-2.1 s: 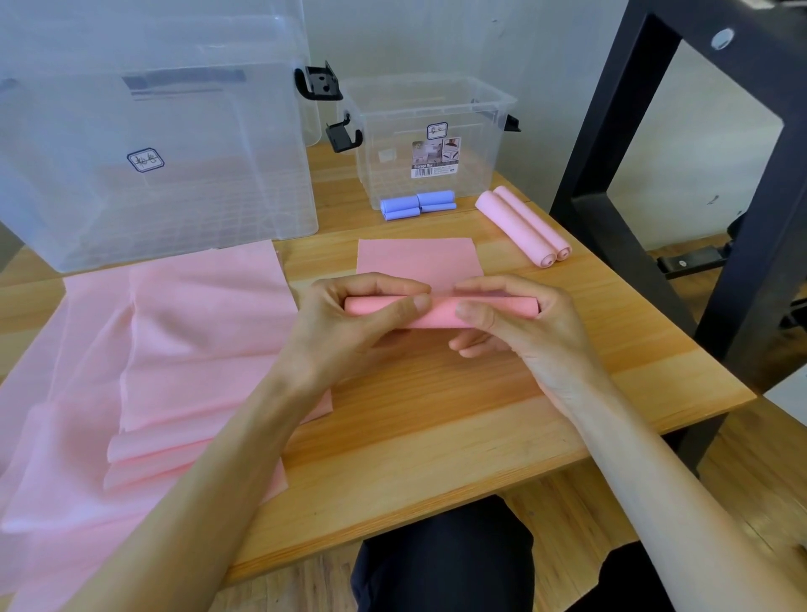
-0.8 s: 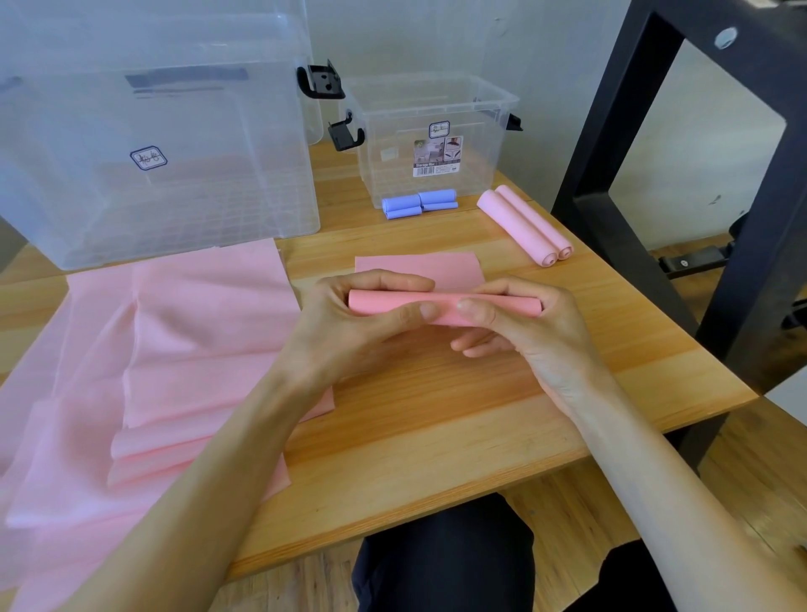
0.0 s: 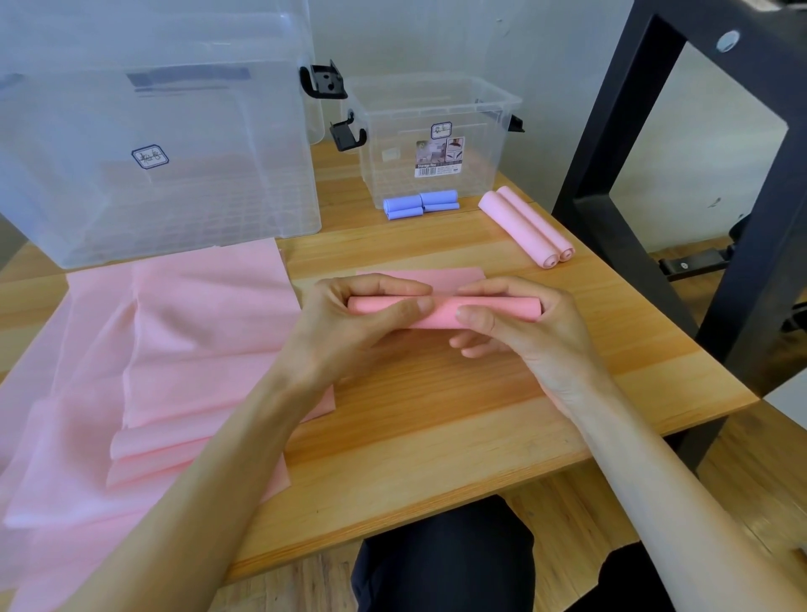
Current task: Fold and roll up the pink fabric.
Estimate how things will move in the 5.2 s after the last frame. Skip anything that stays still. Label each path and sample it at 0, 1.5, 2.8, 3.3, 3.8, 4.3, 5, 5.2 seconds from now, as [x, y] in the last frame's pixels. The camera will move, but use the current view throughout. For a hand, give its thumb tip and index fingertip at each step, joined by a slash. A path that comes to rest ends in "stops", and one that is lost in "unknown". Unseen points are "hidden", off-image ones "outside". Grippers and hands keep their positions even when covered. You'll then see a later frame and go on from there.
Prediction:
pink fabric roll: [445, 310] [447, 312] [440, 313] [447, 311] [448, 310] [440, 303] [470, 298] [500, 284]
left hand: [430, 308]/[428, 299] [431, 311]/[431, 295] [424, 294]/[427, 288] [430, 304]/[430, 290] [430, 309]/[432, 286] [420, 292]/[390, 223] [441, 270]/[416, 218] [479, 253]/[446, 215]
right hand: [463, 312]/[457, 295] [468, 314]/[457, 293] [465, 320]/[458, 294] [467, 314]/[460, 291] [469, 310]/[464, 292] [455, 317]/[479, 238] [504, 344]/[503, 292] [529, 326]/[535, 281]

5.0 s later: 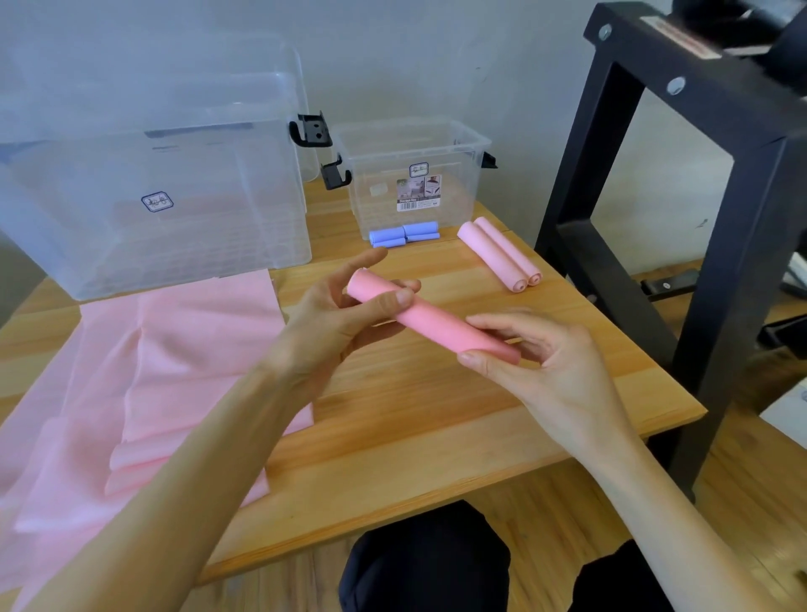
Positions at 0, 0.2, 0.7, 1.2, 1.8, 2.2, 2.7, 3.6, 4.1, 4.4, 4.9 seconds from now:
pink fabric roll: [432, 321] [458, 308] [482, 283] [487, 263] [482, 261] stops
pink fabric strip: [204, 366] [204, 366] [204, 366] [204, 366] [204, 366] [204, 366] [204, 366] [204, 366] [204, 366] [204, 366] [168, 382]
left hand: [407, 296]/[390, 249] [439, 281]/[418, 245] [476, 251]/[445, 244] [479, 241]/[446, 232] [474, 247]/[458, 231] [478, 252]/[465, 230] [469, 248]/[449, 226] [371, 245]/[380, 233] [100, 353]/[117, 329] [61, 498]/[70, 457] [114, 452]/[94, 399]
right hand: [464, 361]/[464, 315] [488, 345]/[493, 304] [501, 320]/[510, 292] [501, 299]/[504, 272] [492, 287]/[501, 273] [495, 295]/[503, 277] [491, 294]/[499, 265] [436, 313]/[436, 306] [308, 382]/[317, 396] [282, 428]/[280, 426] [225, 401]/[217, 396]

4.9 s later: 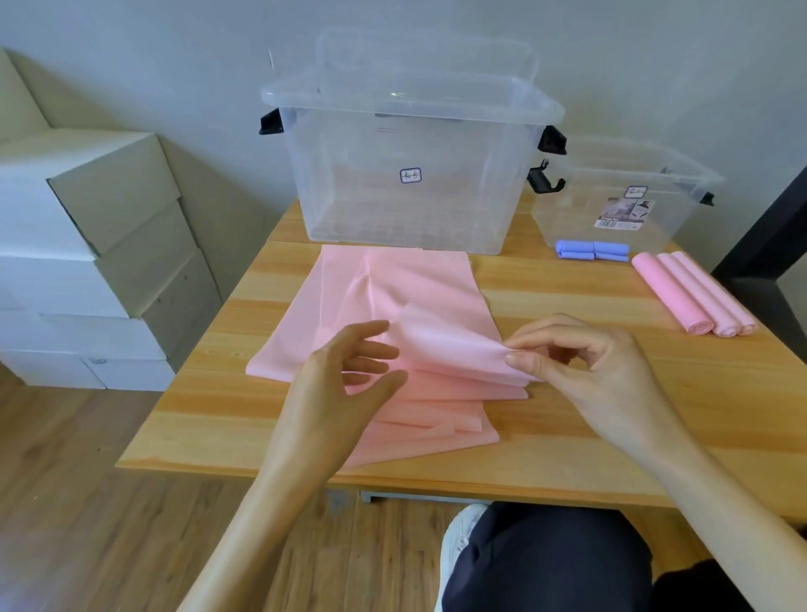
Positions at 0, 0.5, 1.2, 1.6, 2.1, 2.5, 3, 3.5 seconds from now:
pink fabric strip: [435, 331] [447, 372] [461, 394] [463, 402] [469, 399] [459, 392] [454, 379] [454, 393]
left hand: [402, 372]/[395, 328] [411, 472]/[407, 397] [419, 523]/[409, 492] [423, 529]/[410, 525] [394, 438]/[399, 398] [385, 326]/[374, 306] [392, 331]/[374, 292] [404, 296]/[368, 284]
right hand: [508, 360]/[500, 354] [525, 483]/[519, 476] [549, 519]/[549, 525] [557, 537]/[562, 520] [533, 375]/[529, 383] [504, 321]/[494, 326] [481, 304]/[488, 311] [497, 285]/[493, 290]

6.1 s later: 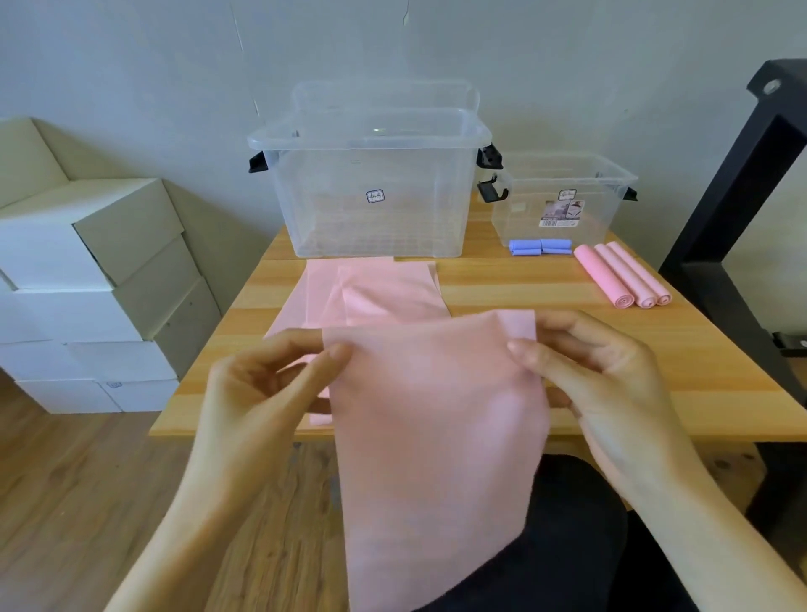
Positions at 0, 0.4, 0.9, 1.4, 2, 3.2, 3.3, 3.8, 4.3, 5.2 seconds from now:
pink fabric strip: [435, 442] [422, 373] [421, 390] [421, 393] [419, 391] [405, 357] [402, 363] [395, 438] [370, 480] [356, 392]
left hand: [352, 340]/[358, 340] [361, 323]/[355, 330] [357, 330]/[347, 321] [368, 338]/[340, 322] [365, 327]/[360, 325] [355, 274]/[370, 265] [356, 274]/[366, 272] [329, 399]/[332, 380] [299, 443]/[316, 435] [312, 348]/[317, 354]
right hand: [517, 348]/[510, 324] [457, 313]/[455, 299] [444, 318]/[445, 306] [442, 325]/[442, 316] [442, 325]/[441, 316] [448, 296]/[443, 269] [460, 290]/[454, 273] [479, 421]/[480, 423] [437, 443]/[423, 446] [403, 367]/[406, 371]

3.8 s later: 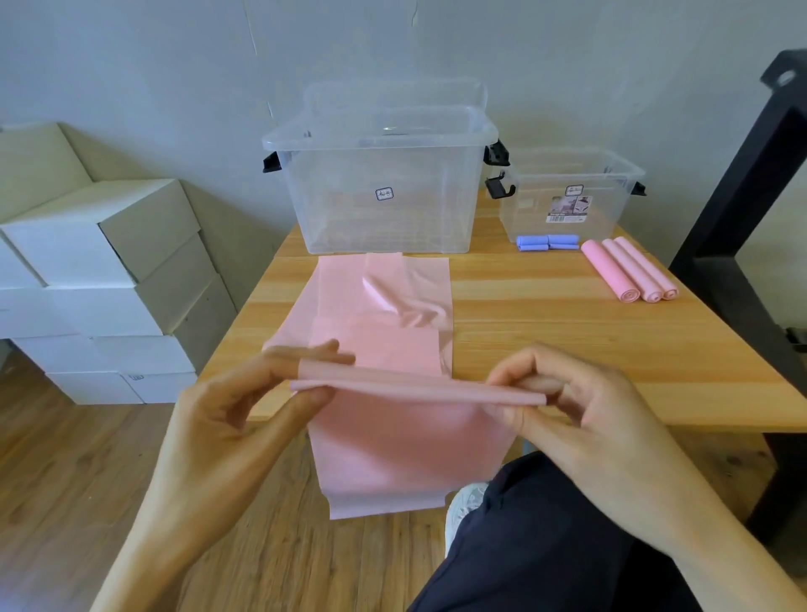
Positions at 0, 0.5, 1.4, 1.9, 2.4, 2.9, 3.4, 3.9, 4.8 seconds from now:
pink fabric strip: [401, 423] [379, 464] [368, 386] [365, 384] hidden hidden hidden hidden [562, 233]
left hand: [340, 387]/[343, 370] [312, 429]/[328, 422] [324, 341]/[329, 346] [315, 364]/[328, 371] unknown
right hand: [482, 409]/[483, 411] [442, 431]/[429, 433] [412, 359]/[414, 364] [410, 378]/[410, 375] unknown

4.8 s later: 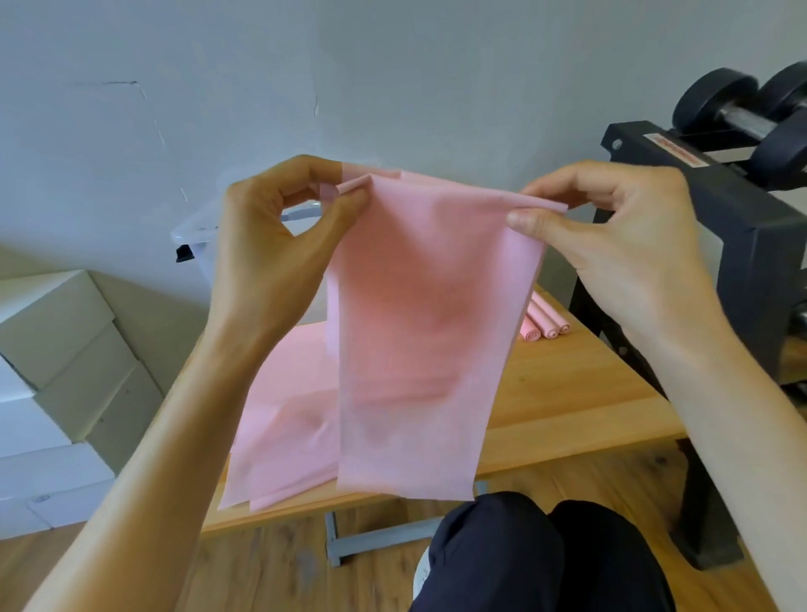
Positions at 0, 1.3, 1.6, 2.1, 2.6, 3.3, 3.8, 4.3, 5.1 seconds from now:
pink fabric strip: [426, 322] [456, 374] [453, 378] [453, 376] [444, 351] [450, 363] stops
left hand: [365, 186]/[371, 180] [412, 308]/[410, 288] [407, 317]/[419, 299] [430, 323]/[420, 300] [423, 368]/[429, 349] [436, 444]/[441, 448] [438, 442]/[437, 450] [436, 449]/[434, 449] [433, 452]/[442, 453]
right hand: [510, 215]/[513, 201] [464, 292]/[479, 293] [473, 297]/[470, 286] [448, 319]/[450, 305] [468, 374]/[462, 375] [487, 438]/[486, 444] [483, 437]/[489, 449] [482, 443]/[493, 450] [493, 447]/[503, 449]

